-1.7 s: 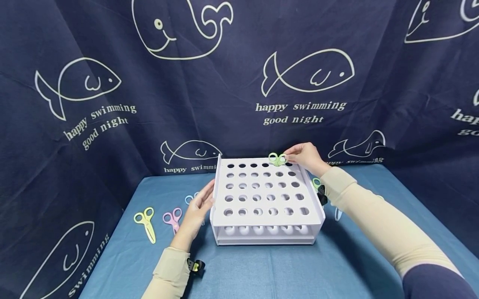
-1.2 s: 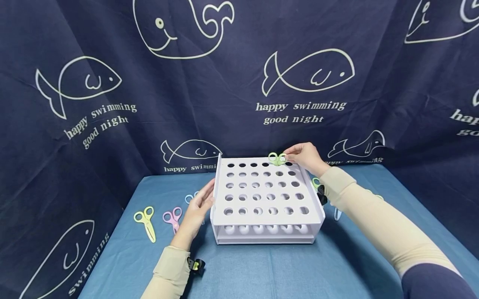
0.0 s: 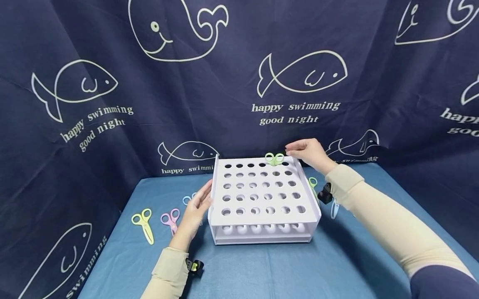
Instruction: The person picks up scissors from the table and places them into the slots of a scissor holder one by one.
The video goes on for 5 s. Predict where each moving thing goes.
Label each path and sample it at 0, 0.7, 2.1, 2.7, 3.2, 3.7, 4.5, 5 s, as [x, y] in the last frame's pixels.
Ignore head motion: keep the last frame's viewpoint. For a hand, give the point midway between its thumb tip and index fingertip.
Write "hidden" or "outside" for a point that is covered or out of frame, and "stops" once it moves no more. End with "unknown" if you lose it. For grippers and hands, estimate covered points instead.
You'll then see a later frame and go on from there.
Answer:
right hand: [292, 151] [305, 151] [331, 166] [345, 171] [355, 174] [365, 178] [375, 186] [377, 191]

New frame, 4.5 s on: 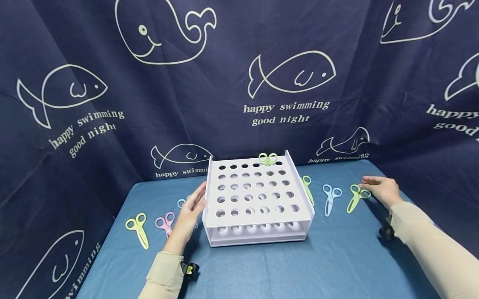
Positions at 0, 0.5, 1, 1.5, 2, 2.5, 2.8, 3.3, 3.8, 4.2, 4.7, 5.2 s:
light green scissors: [356, 197] [356, 197] [356, 196] [356, 196] [356, 196] [355, 196] [356, 194] [355, 194] [355, 194] [355, 188] [351, 183] [348, 176]
right hand: [366, 182] [369, 187] [369, 190] [368, 191] [369, 192] [370, 193] [372, 192] [374, 189] [374, 194] [374, 183] [369, 173] [363, 162]

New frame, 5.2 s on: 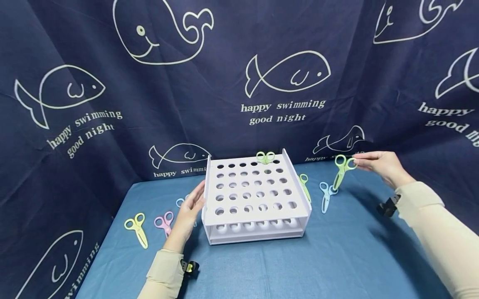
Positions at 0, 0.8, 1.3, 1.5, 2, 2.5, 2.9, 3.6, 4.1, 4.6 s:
light green scissors: [342, 170] [322, 146] [296, 139] [286, 138] [275, 139] [263, 144] [261, 147] [259, 155] [258, 158] [257, 161]
right hand: [358, 160] [338, 135] [312, 125] [302, 124] [289, 126] [277, 131] [274, 135] [271, 143] [272, 148] [270, 153]

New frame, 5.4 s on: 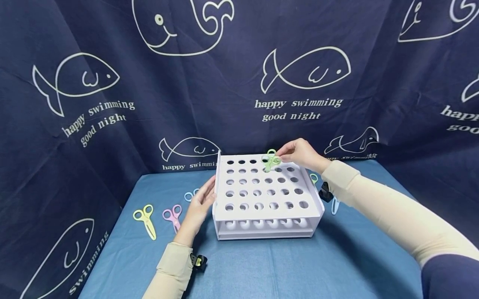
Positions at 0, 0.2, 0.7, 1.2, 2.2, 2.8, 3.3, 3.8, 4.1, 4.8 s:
right hand: [283, 158] [282, 159] [280, 162] [279, 162] [281, 160] [286, 153] [295, 151] [309, 150] [315, 150] [329, 156]

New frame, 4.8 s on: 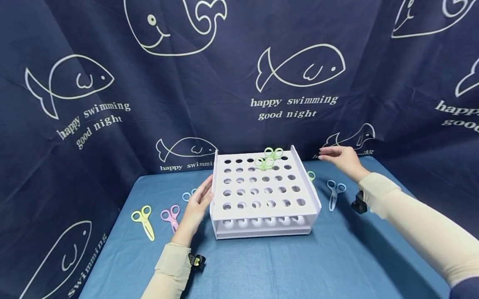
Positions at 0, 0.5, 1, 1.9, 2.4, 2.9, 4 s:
right hand: [325, 154] [334, 161] [341, 167] [341, 183] [343, 189] [344, 189] [348, 184]

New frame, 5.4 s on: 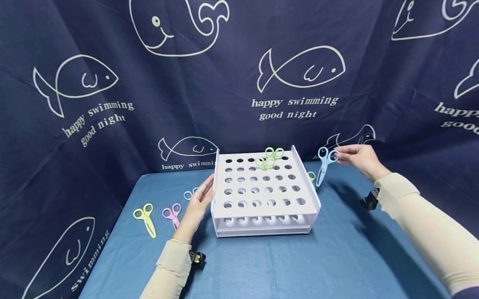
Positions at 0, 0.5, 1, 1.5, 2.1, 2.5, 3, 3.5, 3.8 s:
light blue scissors: [325, 164] [320, 150] [316, 142] [306, 133] [284, 125] [266, 128] [249, 134] [243, 140] [242, 143]
right hand: [339, 154] [337, 140] [333, 130] [323, 122] [299, 115] [282, 117] [263, 122] [254, 128] [252, 133]

